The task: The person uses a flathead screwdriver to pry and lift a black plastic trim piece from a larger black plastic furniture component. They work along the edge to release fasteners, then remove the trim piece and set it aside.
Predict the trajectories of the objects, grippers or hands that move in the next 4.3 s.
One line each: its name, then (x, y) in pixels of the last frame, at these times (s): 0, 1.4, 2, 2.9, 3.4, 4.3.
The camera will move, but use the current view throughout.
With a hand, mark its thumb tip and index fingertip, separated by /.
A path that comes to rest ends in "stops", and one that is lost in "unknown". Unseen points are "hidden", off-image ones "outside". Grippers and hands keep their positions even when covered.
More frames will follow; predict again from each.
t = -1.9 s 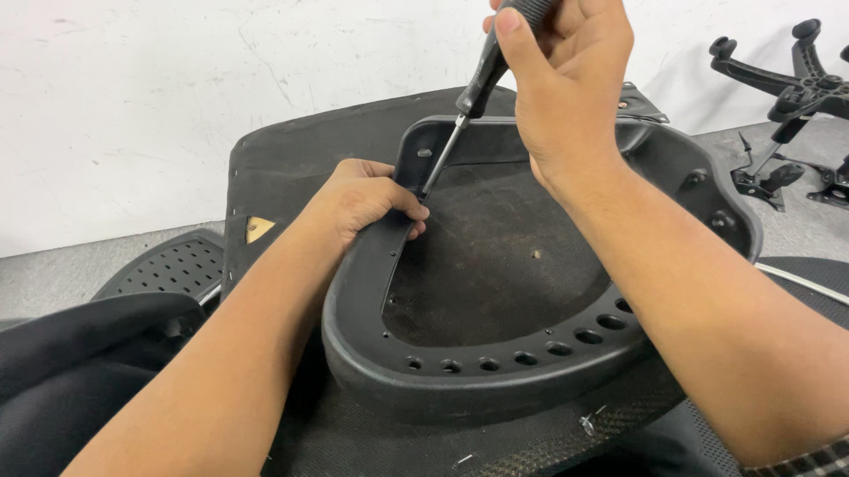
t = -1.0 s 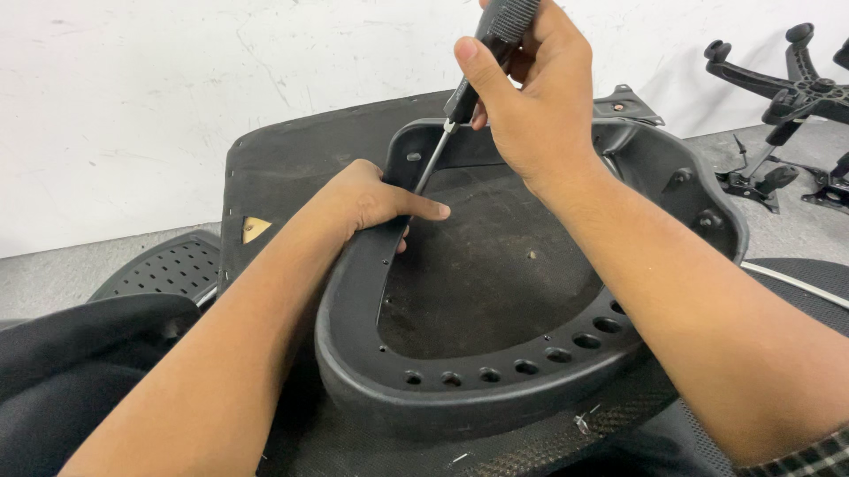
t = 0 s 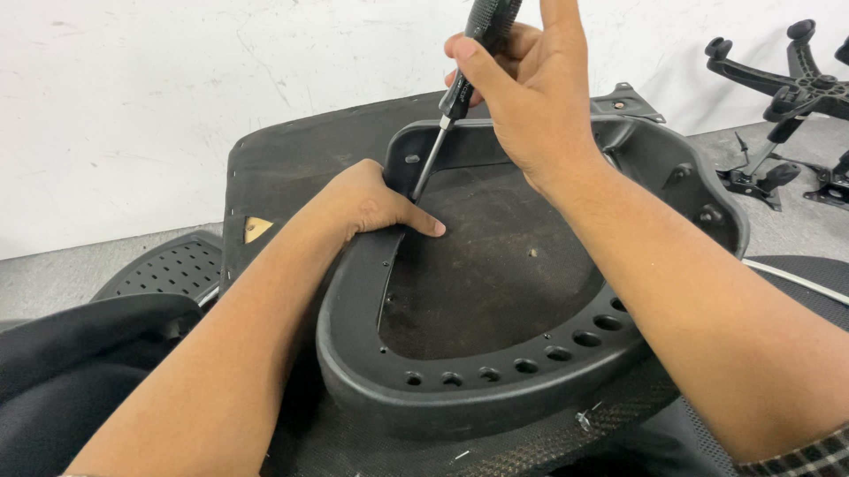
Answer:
black-handled screwdriver: (460, 93) (500, 72) (501, 111) (498, 115) stops
left hand: (435, 236)/(393, 206) (410, 173)/(411, 191) (413, 173)/(399, 195) (417, 177)/(403, 194) (412, 186)/(403, 177) (421, 175)/(405, 205)
right hand: (463, 48)/outside (514, 18)/(528, 10) (510, 64)/outside (509, 75)/(560, 4) (502, 74)/(555, 3) (499, 75)/(551, 3)

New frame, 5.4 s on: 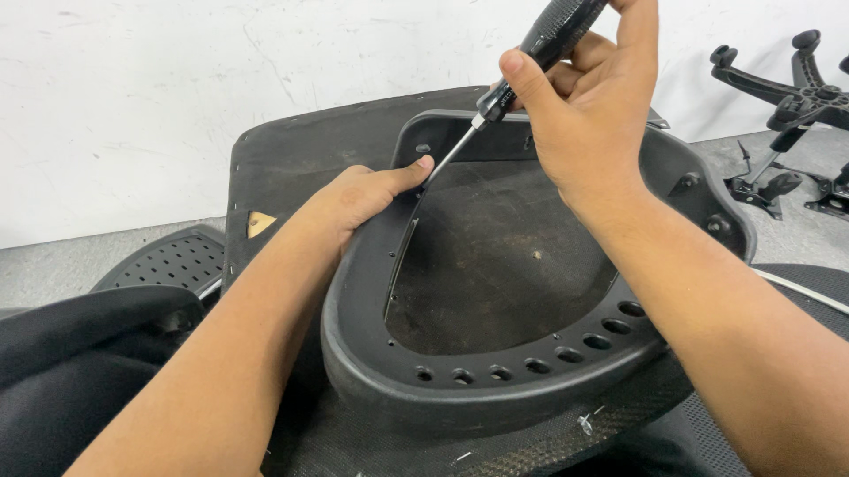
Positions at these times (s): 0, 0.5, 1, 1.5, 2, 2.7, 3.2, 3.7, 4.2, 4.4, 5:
left hand: (430, 163)/(419, 203) (430, 151)/(406, 193) (432, 153)/(405, 194) (432, 153)/(399, 194) (435, 154)/(394, 191) (432, 158)/(384, 192) (428, 155)/(398, 199) (427, 154)/(401, 197) (431, 157)/(393, 197) (429, 158)/(397, 199) (430, 154)/(401, 197)
right hand: (513, 60)/outside (512, 60)/outside (507, 60)/outside (507, 61)/outside (503, 76)/(552, 5) (498, 64)/outside (487, 69)/outside (495, 78)/(543, 20) (495, 73)/(540, 17) stops

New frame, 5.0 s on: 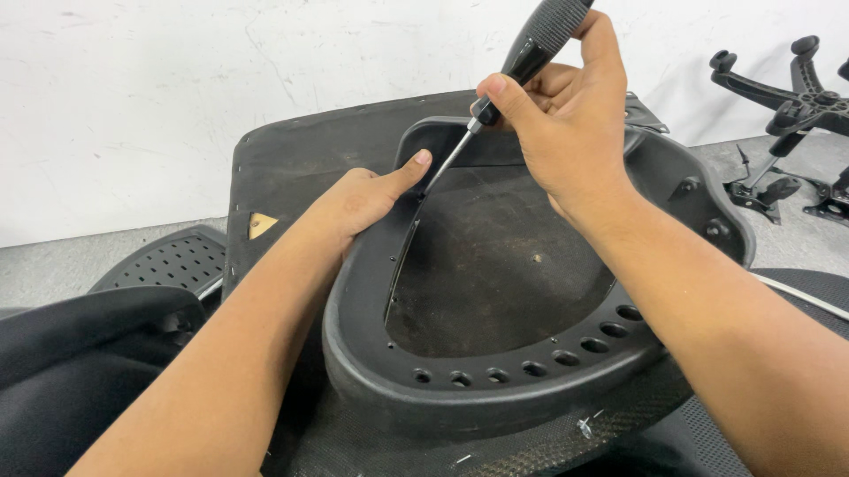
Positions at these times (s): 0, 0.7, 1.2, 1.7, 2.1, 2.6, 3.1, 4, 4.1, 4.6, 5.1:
black-handled screwdriver: (492, 103) (474, 96) (477, 99) (497, 90) (516, 101) (513, 124) (521, 119) (516, 122) stops
black plastic armrest frame: (516, 383) (512, 384) (510, 383) (498, 383) (504, 382) (508, 390) (518, 405) (510, 399) (509, 399) (508, 396) (516, 398)
left hand: (429, 157)/(400, 199) (430, 159)/(404, 208) (432, 161)/(401, 203) (414, 149)/(381, 171) (426, 223)/(388, 175) (433, 210)/(392, 158) (437, 185)/(408, 218) (395, 189)/(413, 226) (392, 193)/(408, 225) (391, 187)/(414, 219) (395, 179)/(413, 210)
right hand: (495, 75)/(541, 24) (487, 61)/outside (493, 49)/outside (531, 37)/outside (552, 43)/outside (524, 78)/(572, 16) (524, 77)/(576, 19) (515, 79)/(567, 29) (515, 78)/(568, 28) (517, 76)/(568, 28) (510, 80)/(552, 25)

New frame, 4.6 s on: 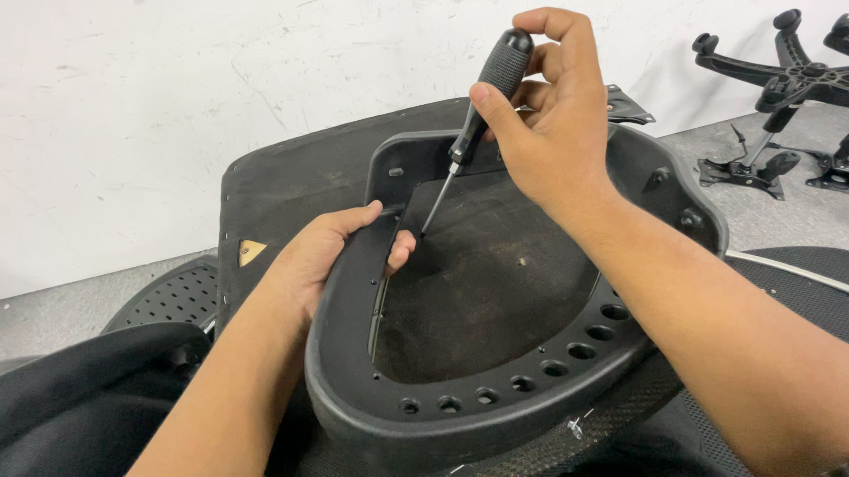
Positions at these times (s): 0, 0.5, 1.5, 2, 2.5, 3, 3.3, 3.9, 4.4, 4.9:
black-handled screwdriver: (468, 139) (468, 143) (482, 116) (519, 132) (464, 248) (479, 253) (459, 277) stops
black plastic armrest frame: (505, 401) (512, 404) (510, 398) (509, 400) (510, 403) (517, 407) (523, 409) (513, 405) (520, 407) (523, 412)
left hand: (372, 204)/(399, 233) (374, 196)/(396, 225) (375, 199)/(386, 217) (377, 215)/(394, 216) (376, 214)/(393, 225) (372, 201)/(394, 226) (365, 202)/(393, 216) (369, 209)/(397, 224) (368, 197)/(397, 217) (363, 196)/(394, 215)
right hand: (480, 87)/(523, 36) (473, 91)/(508, 35) (525, 49)/(554, 13) (498, 77)/(496, 24) (453, 267)/(448, 248) (448, 242)/(421, 219) (430, 254)/(414, 238) (413, 213)/(398, 202) (403, 213)/(398, 209) (396, 216)/(398, 209)

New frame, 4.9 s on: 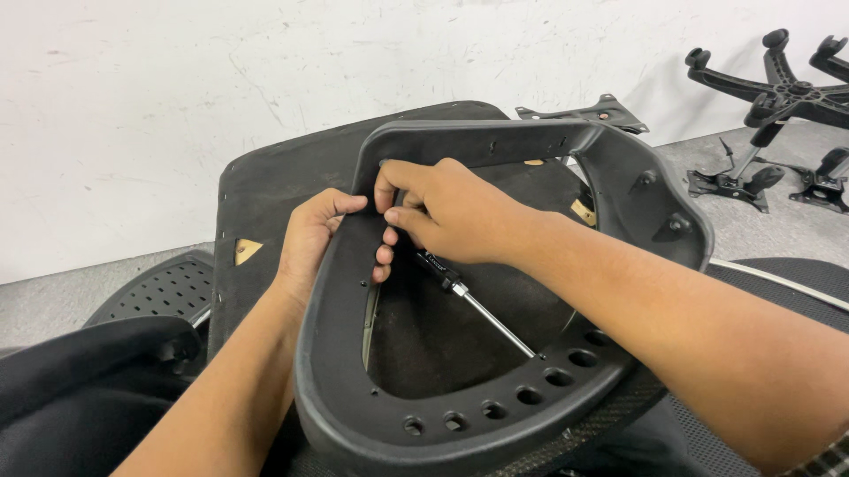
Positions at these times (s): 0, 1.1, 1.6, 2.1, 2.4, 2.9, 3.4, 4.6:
black plastic armrest frame: (512, 415) (510, 414) (506, 413) (510, 407) (506, 408) (503, 412) (500, 416) (493, 413)
left hand: (356, 195)/(387, 215) (361, 202)/(388, 219) (359, 204)/(385, 220) (342, 198)/(388, 217) (341, 191)/(389, 216) (343, 173)/(386, 219) (342, 172)/(382, 225) (345, 175)/(384, 235)

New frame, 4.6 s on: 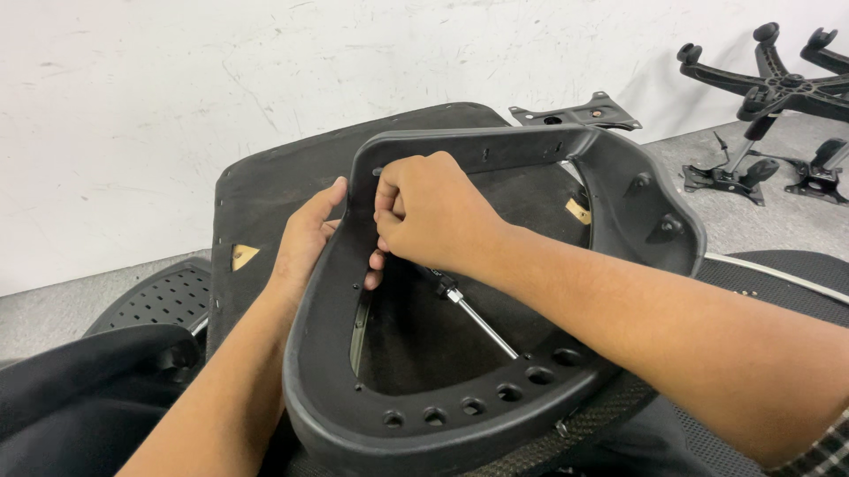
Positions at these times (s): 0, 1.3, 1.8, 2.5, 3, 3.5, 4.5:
left hand: (341, 179)/(380, 237) (368, 209)/(384, 227) (365, 219)/(382, 230) stops

